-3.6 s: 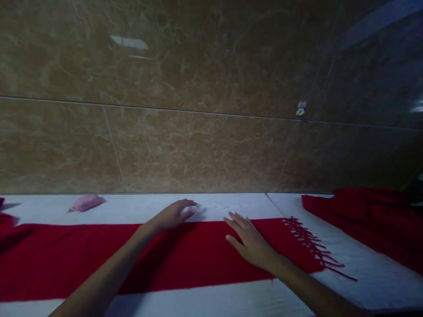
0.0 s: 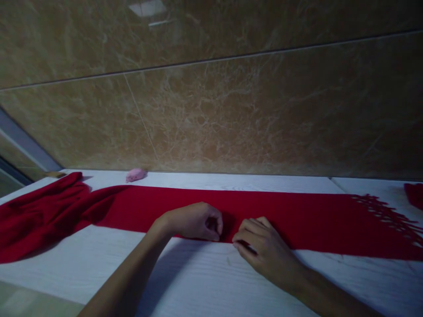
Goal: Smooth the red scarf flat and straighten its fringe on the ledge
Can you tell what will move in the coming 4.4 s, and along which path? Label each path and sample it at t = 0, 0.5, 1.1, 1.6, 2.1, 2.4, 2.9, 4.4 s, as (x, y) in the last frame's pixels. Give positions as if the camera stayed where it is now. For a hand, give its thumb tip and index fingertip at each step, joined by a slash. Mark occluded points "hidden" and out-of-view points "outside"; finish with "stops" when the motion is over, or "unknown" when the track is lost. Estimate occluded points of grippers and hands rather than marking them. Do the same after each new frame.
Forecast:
long red fringed scarf: (195, 199) (199, 203) (200, 200) (200, 201) (200, 200) (200, 200) (201, 199) (208, 224)
left hand: (215, 241)/(220, 237) (217, 244)/(219, 240) (218, 238)/(222, 236) (222, 244)/(223, 237) (222, 239)/(224, 237) (218, 235)/(223, 237) (220, 236)/(223, 237) (223, 204)/(225, 200)
right hand: (236, 242)/(235, 247) (237, 241)/(236, 245) (236, 243)/(237, 244) (237, 234)/(237, 242) (238, 232)/(238, 240) (236, 236)/(235, 238) (238, 237)/(236, 237) (244, 231)/(242, 237)

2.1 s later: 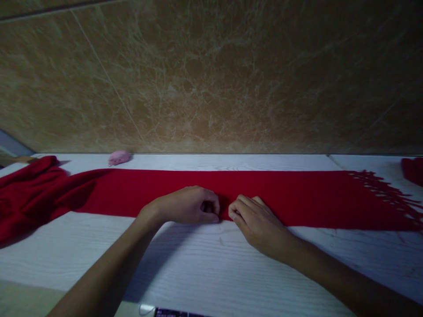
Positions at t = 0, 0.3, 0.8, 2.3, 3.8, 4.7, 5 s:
long red fringed scarf: (190, 181) (190, 181) (191, 181) (198, 205) (195, 190) stops
left hand: (214, 220)/(216, 218) (210, 216)/(215, 218) (213, 217)/(216, 218) (215, 184)/(218, 180) (263, 210)/(258, 183) stops
right hand: (231, 212)/(231, 220) (229, 216)/(228, 217) (231, 217)/(230, 217) (238, 211)/(236, 217) (279, 213)/(278, 185) outside outside/(416, 183)

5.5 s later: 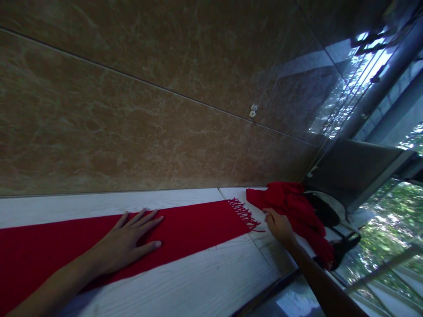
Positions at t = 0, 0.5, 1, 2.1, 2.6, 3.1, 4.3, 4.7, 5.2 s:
long red fringed scarf: (74, 245) (77, 243) (79, 242) (76, 243) (77, 242) (78, 242) (80, 240) stops
right hand: (264, 214)/(259, 214) (252, 219)/(254, 233) (262, 219)/(263, 226) (261, 232)/(257, 231) (269, 227)/(264, 227) (259, 227)/(251, 229) (255, 226)/(246, 225) (266, 223)/(259, 222) (255, 222)/(245, 221)

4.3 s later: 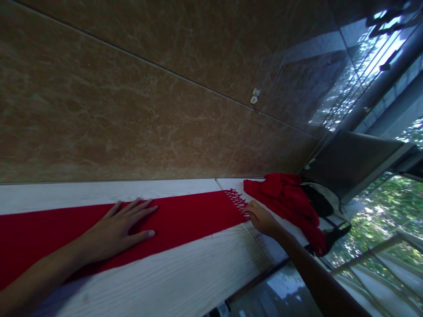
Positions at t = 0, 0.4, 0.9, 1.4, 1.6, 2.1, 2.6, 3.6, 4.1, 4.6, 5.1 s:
right hand: (252, 216)/(242, 215) (263, 213)/(255, 212) (251, 212)/(241, 211) unknown

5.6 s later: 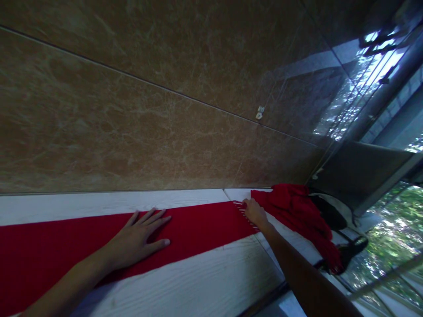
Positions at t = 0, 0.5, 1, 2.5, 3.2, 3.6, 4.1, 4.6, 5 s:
long red fringed scarf: (85, 240) (80, 241) (63, 254) (59, 256) (10, 285) (6, 278) (9, 274) (27, 275) (22, 276)
left hand: (170, 242)/(171, 218) (170, 242)/(171, 218) (172, 240)/(170, 216) (155, 254)/(156, 224) (126, 275)/(138, 239) (118, 290)/(131, 237) (128, 260)/(137, 224) (149, 227)/(156, 213) (145, 225)/(151, 214)
right hand: (244, 208)/(243, 205) (231, 200)/(229, 191) (206, 219)/(208, 207) (203, 226)/(205, 209) (162, 266)/(166, 229) (165, 279)/(167, 227) (163, 270)/(166, 225) (159, 259)/(162, 220) (153, 247)/(158, 218)

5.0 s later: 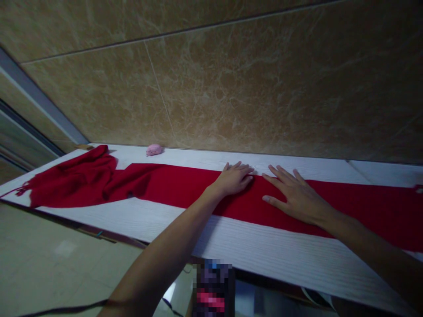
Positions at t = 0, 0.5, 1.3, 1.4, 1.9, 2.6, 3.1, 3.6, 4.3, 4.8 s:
left hand: (251, 178)/(254, 171) (242, 172)/(244, 173) (242, 170)/(245, 168) (241, 171)/(247, 168) (245, 175)/(247, 173) (246, 175)/(247, 174) (246, 175)/(247, 174) (245, 177)/(247, 174) (254, 176)/(249, 173) (252, 176)/(249, 172)
right hand: (263, 196)/(262, 175) (276, 182)/(268, 173) (272, 186)/(270, 174) (272, 186)/(269, 174) (273, 186)/(269, 175) (272, 186)/(268, 176) (272, 187)/(269, 176) (280, 188)/(274, 176) (322, 182)/(316, 174) (335, 184)/(326, 176)

